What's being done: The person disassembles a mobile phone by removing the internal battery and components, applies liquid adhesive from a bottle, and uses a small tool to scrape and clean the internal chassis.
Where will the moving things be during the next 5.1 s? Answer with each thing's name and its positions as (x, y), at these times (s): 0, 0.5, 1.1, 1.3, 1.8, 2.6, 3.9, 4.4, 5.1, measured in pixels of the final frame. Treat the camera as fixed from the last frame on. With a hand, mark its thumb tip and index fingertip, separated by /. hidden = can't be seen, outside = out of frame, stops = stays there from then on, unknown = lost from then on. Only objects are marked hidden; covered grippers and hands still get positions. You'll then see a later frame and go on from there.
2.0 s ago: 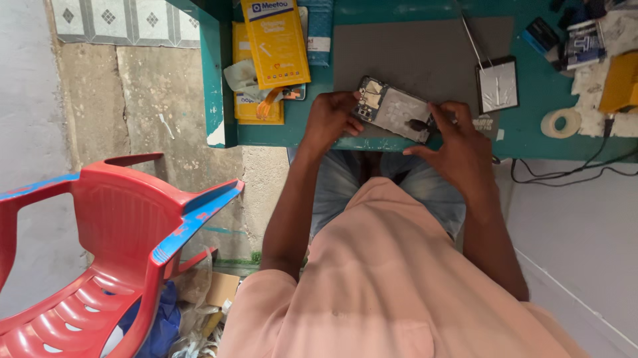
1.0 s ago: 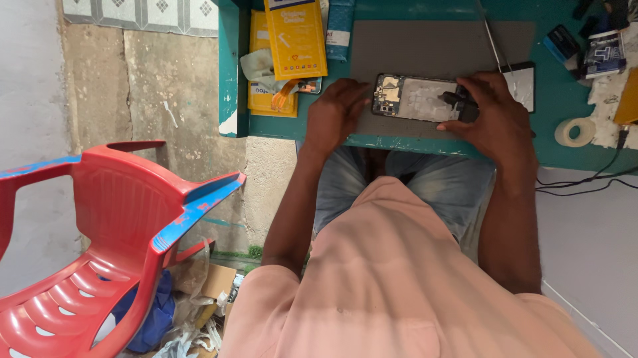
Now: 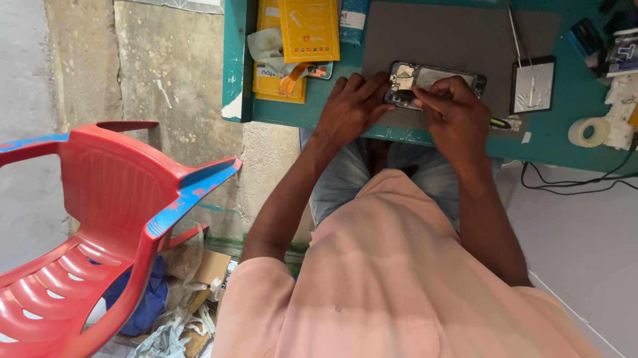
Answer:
green and black toothbrush: (459, 111) (463, 109) (454, 104) (470, 107) (466, 109) (473, 110) (463, 103) (467, 83) (457, 71)
right hand: (420, 99)/(415, 89) (431, 100)/(417, 95) (415, 101)/(408, 97) (435, 96)/(426, 93) (432, 99)/(425, 88) (438, 102)/(430, 95) (431, 99)/(419, 86) (428, 76)/(423, 67) (418, 66)/(413, 59)

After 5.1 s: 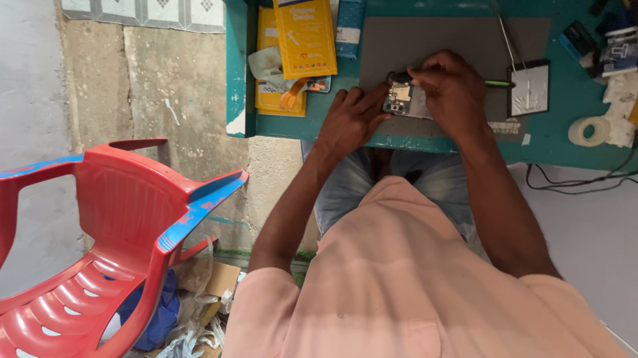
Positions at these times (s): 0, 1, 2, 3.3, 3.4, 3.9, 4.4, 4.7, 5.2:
green and black toothbrush: (454, 81) (489, 64) (470, 54) stops
left hand: (388, 117)/(384, 95) (388, 116)/(385, 93) (390, 116)/(384, 91) (393, 98)/(387, 84) (389, 92)/(384, 82) (381, 95)/(380, 82) stops
right hand: (415, 77)/(411, 71) (458, 60)/(465, 31) (422, 128)/(450, 68) (423, 130)/(459, 87) (422, 131)/(451, 92) stops

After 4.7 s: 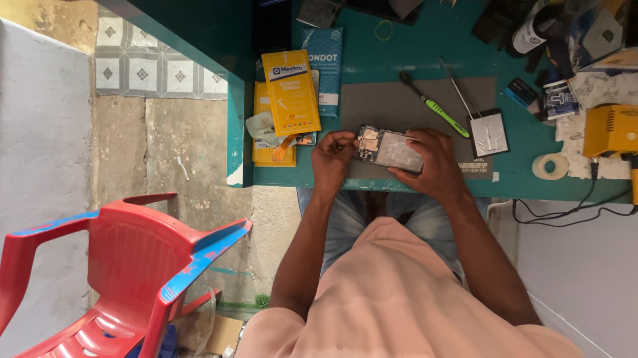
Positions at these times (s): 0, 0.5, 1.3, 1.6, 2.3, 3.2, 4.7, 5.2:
opened phone chassis: (390, 149) (392, 148) (399, 147) (399, 147) (393, 149) (387, 159) (386, 164) (388, 164)
left hand: (356, 143)/(353, 135) (358, 143)/(355, 133) (360, 144)/(357, 133) (360, 144)/(357, 133) (356, 146)/(354, 137) (354, 153)/(352, 146) (352, 158)/(355, 150) (354, 156)/(358, 156)
right hand: (393, 170)/(410, 142) (395, 170)/(413, 140) (399, 167)/(418, 140) (399, 170)/(415, 142) (394, 171)/(410, 143) (388, 181)/(404, 155) (390, 183)/(404, 160) (391, 185)/(405, 159)

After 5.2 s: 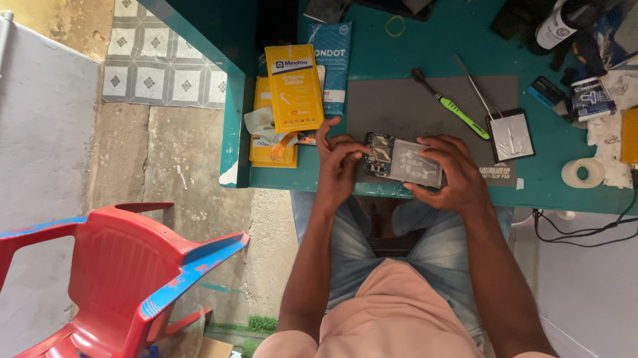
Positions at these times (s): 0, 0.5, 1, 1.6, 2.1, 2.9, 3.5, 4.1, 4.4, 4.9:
opened phone chassis: (403, 160) (405, 160) (394, 164) (382, 160) (384, 158) stops
phone battery: (510, 136) (510, 136) (510, 136) (504, 132) (529, 147) (465, 178) (474, 187) stops
left hand: (363, 151)/(367, 150) (364, 151)/(369, 147) (391, 197)/(388, 128) (376, 181)/(377, 127) (379, 181)/(378, 126) (380, 177)/(380, 124) stops
right hand: (406, 185)/(423, 152) (407, 184)/(425, 149) (396, 191)/(419, 149) (487, 144)/(535, 113) (509, 162)/(568, 131) (500, 179)/(477, 144) (491, 164)/(482, 162) (489, 166)/(473, 165) (496, 167)/(475, 165) (499, 166)/(470, 164)

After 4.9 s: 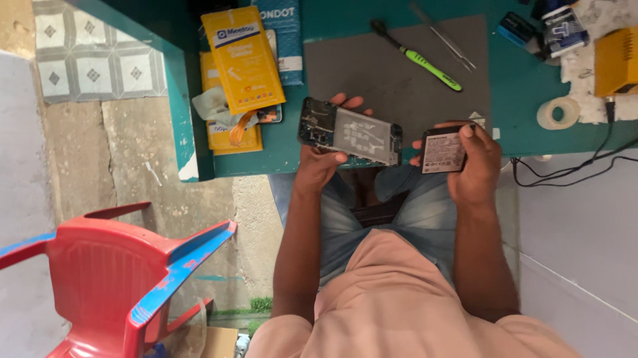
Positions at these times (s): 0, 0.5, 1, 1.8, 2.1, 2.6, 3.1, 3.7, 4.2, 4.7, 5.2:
opened phone chassis: (350, 131) (350, 136) (350, 149) (346, 150) (350, 150) (352, 151) (351, 152) (355, 153) (357, 155) (350, 157) (341, 149)
phone battery: (446, 149) (415, 153) (352, 164) (350, 164) (353, 166) (354, 167) (353, 168) (355, 169) (359, 171) (351, 173) (347, 162)
left hand: (347, 157)/(340, 97) (348, 166)/(344, 99) (348, 173)/(342, 123) (348, 179)/(351, 113) (352, 178)/(356, 120) (350, 180)/(361, 128) (351, 182)/(359, 126) (355, 183)/(362, 130) (357, 182)/(366, 132) (346, 183)/(352, 124) (333, 179)/(343, 114)
right hand: (469, 128)/(440, 129) (418, 124)/(417, 109) (351, 139)/(349, 116) (352, 155)/(356, 134) (353, 152)/(355, 131) (358, 151)/(359, 130) (357, 156)/(358, 134) (359, 156)/(360, 134) (365, 155)/(362, 135) (354, 163)/(355, 137) (352, 191)/(369, 118)

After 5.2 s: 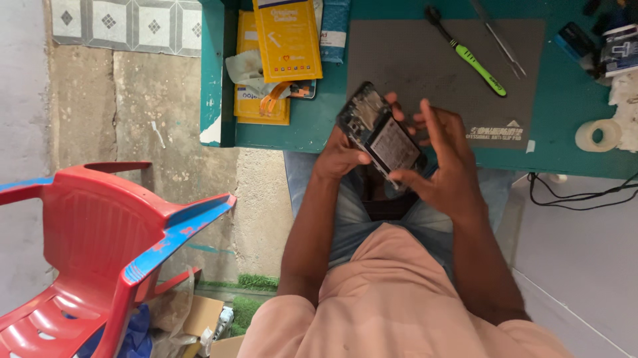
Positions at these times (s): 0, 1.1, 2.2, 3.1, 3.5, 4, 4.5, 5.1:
opened phone chassis: (382, 133) (377, 129) (396, 114) (423, 101) stops
phone battery: (393, 146) (387, 142) (403, 130) (420, 117) stops
left hand: (369, 163)/(387, 98) (361, 149)/(380, 92) (381, 143)/(394, 122) (417, 106)/(419, 70) stops
right hand: (387, 178)/(421, 105) (382, 180)/(398, 154) (384, 164)/(423, 143) (454, 85)/(456, 76) (453, 85)/(450, 83) (456, 82)/(453, 83) (456, 82)/(453, 81) (461, 82)/(460, 76)

